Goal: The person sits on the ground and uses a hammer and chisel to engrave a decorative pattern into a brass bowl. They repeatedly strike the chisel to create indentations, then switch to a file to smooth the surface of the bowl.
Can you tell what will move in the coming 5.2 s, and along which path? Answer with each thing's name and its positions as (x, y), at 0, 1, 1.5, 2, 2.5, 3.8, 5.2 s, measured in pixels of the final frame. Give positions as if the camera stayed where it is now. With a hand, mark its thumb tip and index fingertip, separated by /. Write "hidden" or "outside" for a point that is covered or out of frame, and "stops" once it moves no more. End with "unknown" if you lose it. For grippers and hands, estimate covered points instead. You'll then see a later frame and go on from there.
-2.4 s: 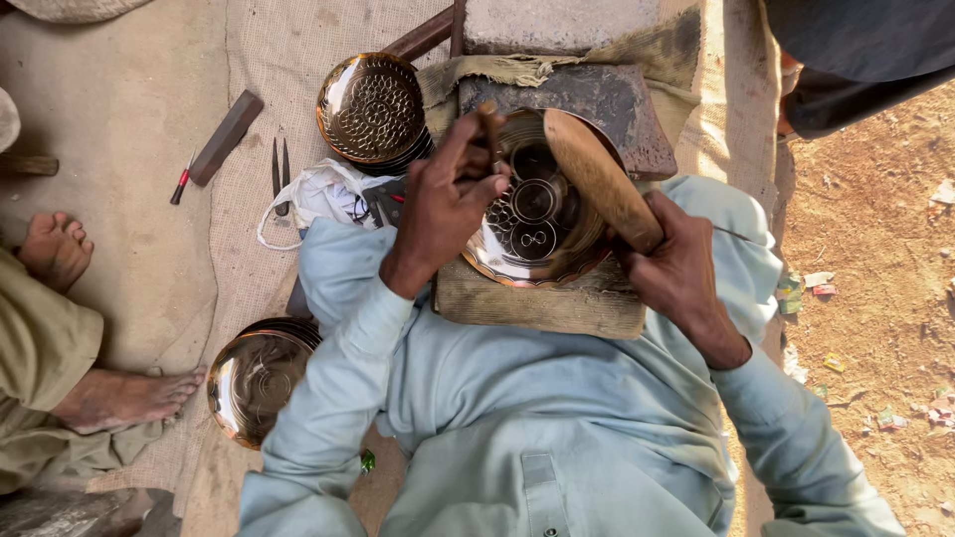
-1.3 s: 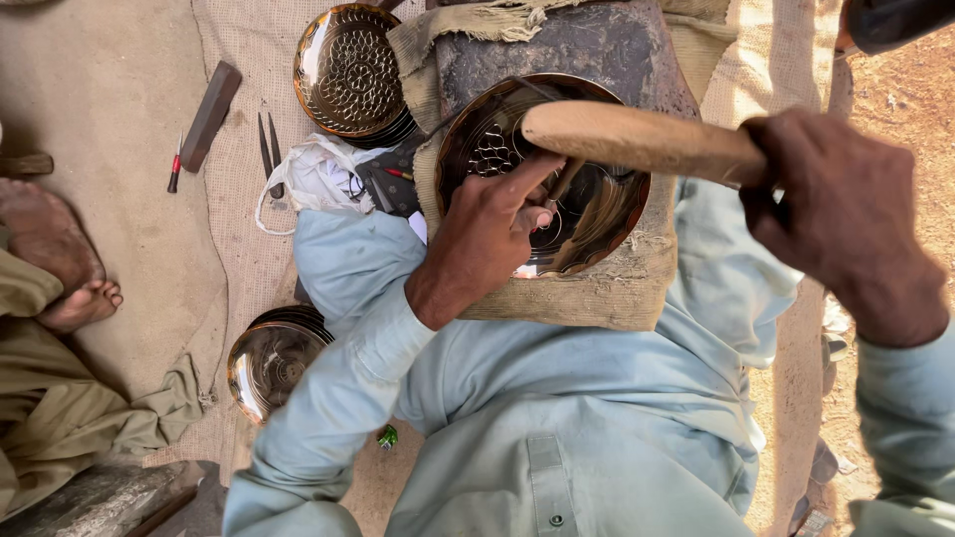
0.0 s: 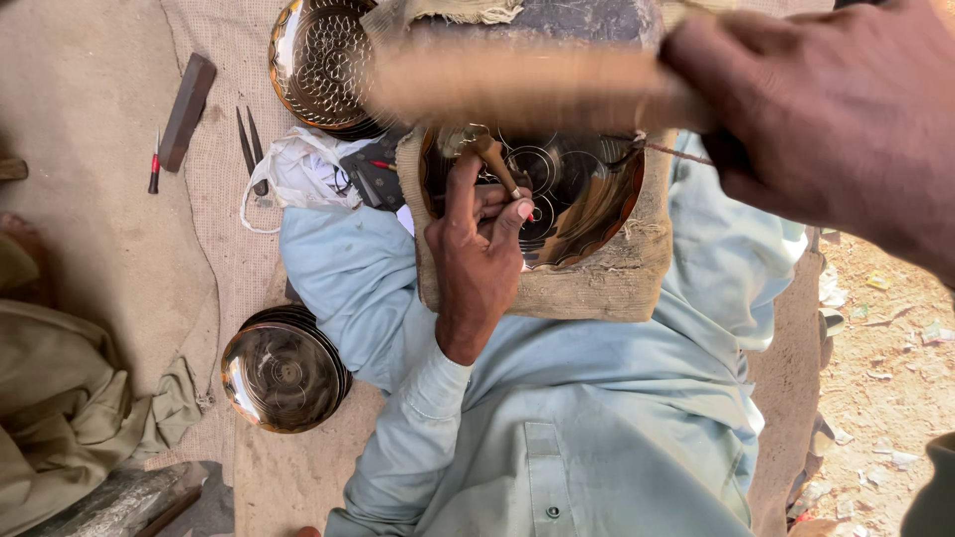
wooden mallet stick: (545, 87) (689, 269) (694, 315) (642, 270) (631, 267) (712, 208) (689, 150)
small wooden-handled chisel: (503, 175) (609, 221) (618, 234) (604, 118) (548, 108) (618, 181) (603, 158)
left hand: (525, 198)/(486, 148) (570, 240)/(646, 196) (578, 236)/(651, 223) (581, 164)/(628, 93) (539, 150)/(569, 63) (578, 198)/(664, 150) (574, 184)/(632, 132)
right hand: (728, 124)/(718, 66) (685, 333)/(720, 304) (671, 349)/(706, 325) (646, 329)/(671, 305) (639, 323)/(668, 297) (712, 272)/(751, 240) (680, 241)/(735, 190)

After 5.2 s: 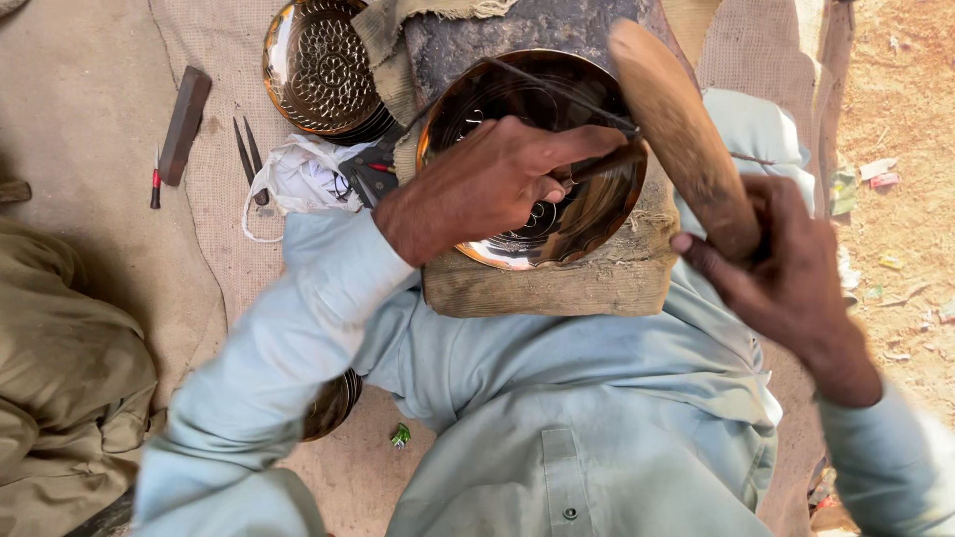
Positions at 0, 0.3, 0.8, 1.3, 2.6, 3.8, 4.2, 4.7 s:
wooden mallet stick: (683, 142) (747, 248) (753, 276) (765, 138) (796, 116) (745, 123) (755, 168) (749, 149)
small wooden-handled chisel: (589, 158) (607, 172) (612, 194) (571, 150) (571, 148) (557, 139) (578, 155) (530, 139)
left hand: (561, 186)/(617, 130) (561, 185)/(638, 136) (562, 188)/(650, 171) (542, 175)/(578, 112) (547, 180)/(567, 110) (544, 176)/(550, 99) (547, 188)/(585, 113) (534, 173)/(523, 109)
right hand: (678, 239)/(735, 181) (688, 286)/(736, 272) (677, 320)/(729, 302) (721, 226)/(775, 176) (748, 192)/(781, 130) (771, 192)/(794, 137) (742, 247)/(788, 210) (735, 239)/(780, 195)

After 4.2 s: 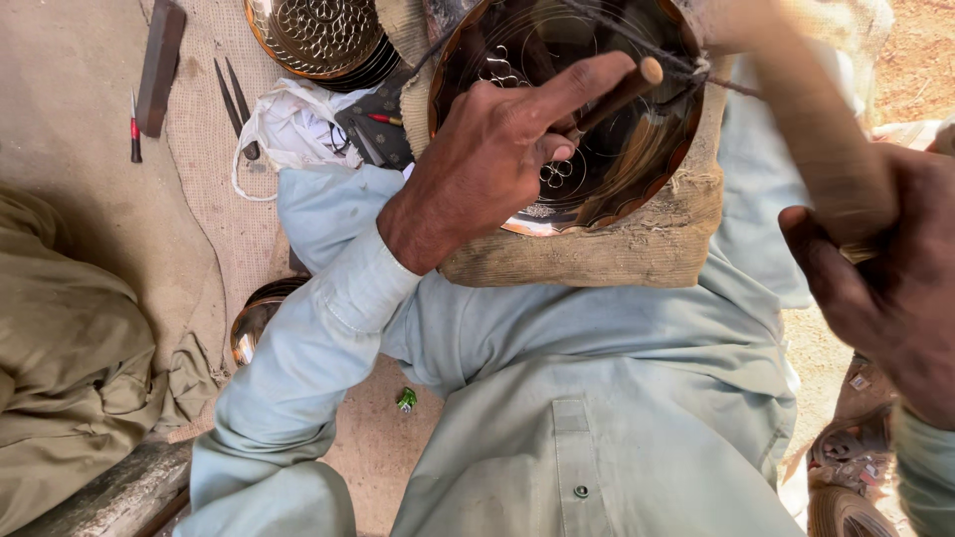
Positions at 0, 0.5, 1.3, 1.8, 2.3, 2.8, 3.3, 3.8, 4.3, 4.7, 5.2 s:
wooden mallet stick: (813, 127) (808, 104) (548, 48) (525, 73) (840, 38) (724, 56) (822, 196) (748, 262) (765, 243) (621, 71) (538, 48)
small wooden-handled chisel: (612, 103) (558, 80) (498, 119) (502, 134) (525, 98) (570, 82) (648, 127) (636, 176) (553, 34) (472, 147) (491, 141)
left hand: (572, 142)/(626, 49) (558, 123)/(554, 40) (524, 131)/(461, 81) (525, 148)/(462, 103) (536, 137)/(506, 58) (555, 123)/(563, 34) (583, 139)/(672, 90) (571, 151)/(672, 155) (548, 99)/(557, 6) (518, 157)/(452, 129) (521, 152)/(448, 102)
right hand: (785, 219)/(847, 177) (778, 209)/(837, 160) (730, 12)/outside (723, 42)/outside (781, 102)/(828, 42) (784, 139)/(826, 81) (701, 280)/(771, 235) (666, 309)/(709, 291) (688, 298)/(758, 268) (772, 116)/(758, 15) (696, 30)/outside

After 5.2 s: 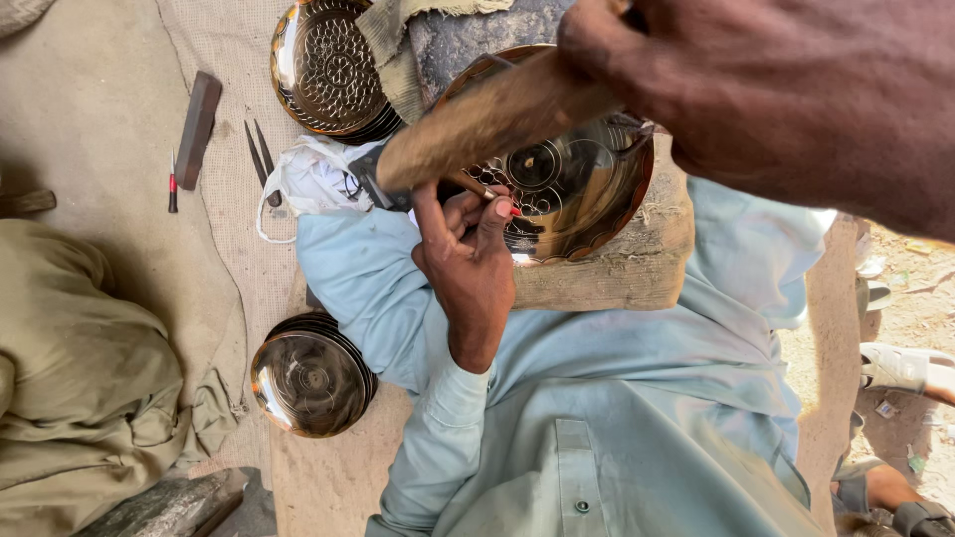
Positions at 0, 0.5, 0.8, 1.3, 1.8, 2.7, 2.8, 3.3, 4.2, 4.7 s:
wooden mallet stick: (504, 116) (625, 111) (682, 142) (737, 289) (692, 264) (548, 97) (499, 83) (632, 114) (716, 287) (784, 279)
small wooden-handled chisel: (477, 188) (525, 169) (577, 163) (616, 216) (611, 205) (479, 193) (481, 192) (539, 178) (615, 231) (627, 215)
left hand: (506, 196)/(437, 156) (535, 191)/(512, 126) (546, 193)/(583, 118) (565, 217)/(659, 191) (572, 211)/(658, 177) (520, 205)/(452, 170) (520, 202)/(454, 169) (547, 196)/(525, 132) (574, 231)/(663, 210) (576, 223)/(663, 185)
right hand: (641, 93)/(584, 27) (774, 146)/(765, 64) (746, 244)/(791, 183) (674, 339)/(735, 300) (689, 325)/(730, 313) (717, 112)/(668, 18) (681, 105)/(630, 1) (797, 140)/(767, 69) (701, 346)/(758, 320) (723, 321)/(763, 305)

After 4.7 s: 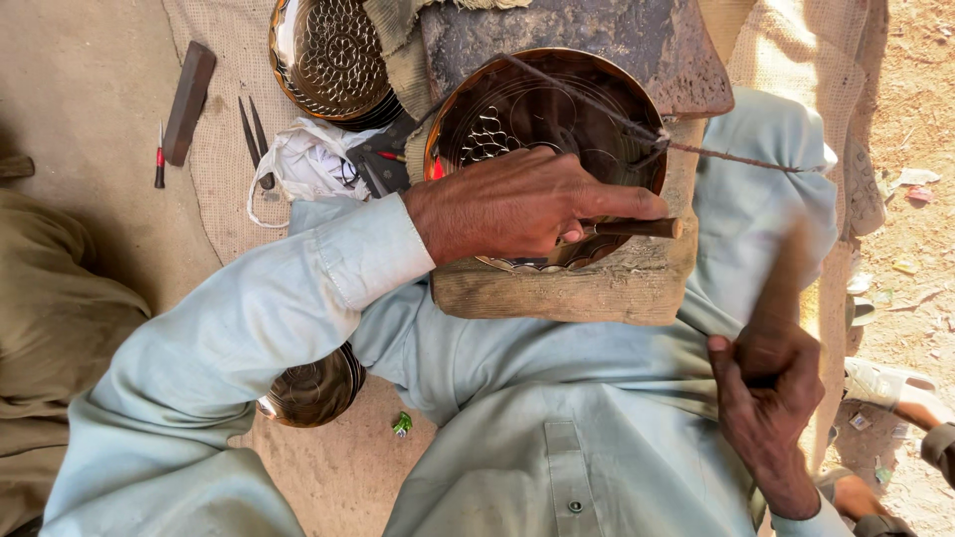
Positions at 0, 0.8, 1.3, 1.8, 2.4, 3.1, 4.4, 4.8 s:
wooden mallet stick: (776, 301) (688, 134) (508, 75) (688, 133) (735, 265) (753, 205) (554, 99) (744, 59)
small wooden-handled chisel: (630, 227) (489, 191) (497, 190) (565, 173) (634, 223) (636, 197) (519, 182) (574, 158)
left hand: (577, 230)/(670, 200) (529, 213)/(481, 169) (530, 210)/(476, 162) (554, 213)/(558, 136) (600, 232)/(684, 191) (589, 209)/(670, 161) (545, 199)/(498, 153) (571, 199)/(567, 126)
right hand: (712, 338)/(753, 325) (768, 190)/(780, 131) (728, 94)/(658, 48) (794, 206)/(803, 131) (728, 312)/(766, 280) (771, 262)/(814, 237) (746, 85)/(687, 34) (826, 142)/(834, 81)

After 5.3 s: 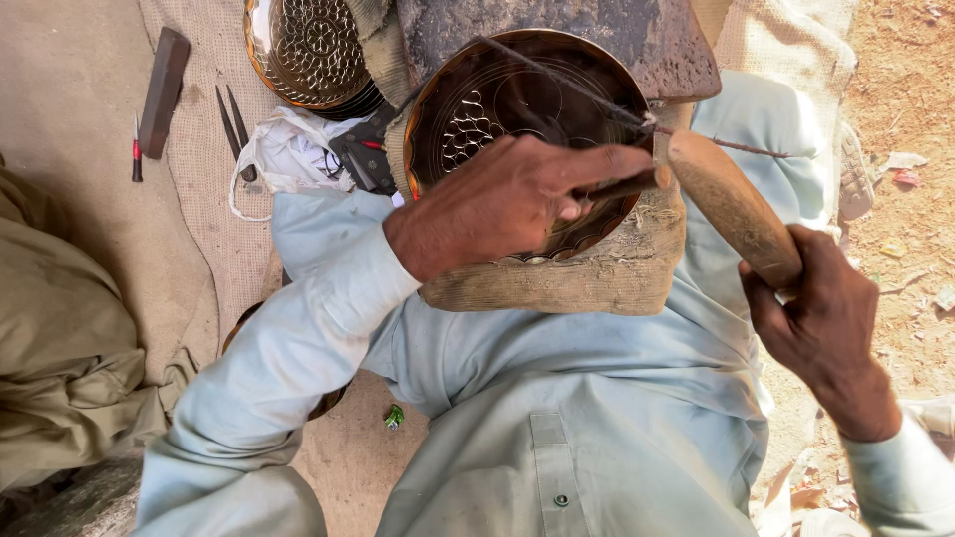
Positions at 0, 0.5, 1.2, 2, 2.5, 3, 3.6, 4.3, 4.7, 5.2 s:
wooden mallet stick: (736, 209) (753, 229) (666, 86) (460, 37) (603, 84) (732, 141) (725, 217) (653, 82) (441, 76) (562, 76)
small wooden-handled chisel: (621, 186) (625, 205) (562, 149) (486, 178) (525, 161) (568, 116) (642, 206) (555, 137) (488, 178) (548, 144)
left hand: (586, 212)/(653, 146) (575, 208)/(673, 178) (549, 178)/(563, 101) (525, 188)/(469, 157) (539, 181)/(505, 127) (572, 154)/(588, 78) (567, 179)/(688, 185) (542, 167)/(550, 97) (524, 191)/(481, 159) (546, 168)/(541, 122)
right hand: (747, 264)/(782, 239) (758, 253)/(790, 247) (804, 121)/(787, 60) (682, 69)/(621, 35) (769, 88)/(749, 47) (794, 194)/(827, 154) (702, 260)/(749, 256) (741, 149)/(781, 93) (682, 111)/(659, 53) (688, 154)/(698, 78)

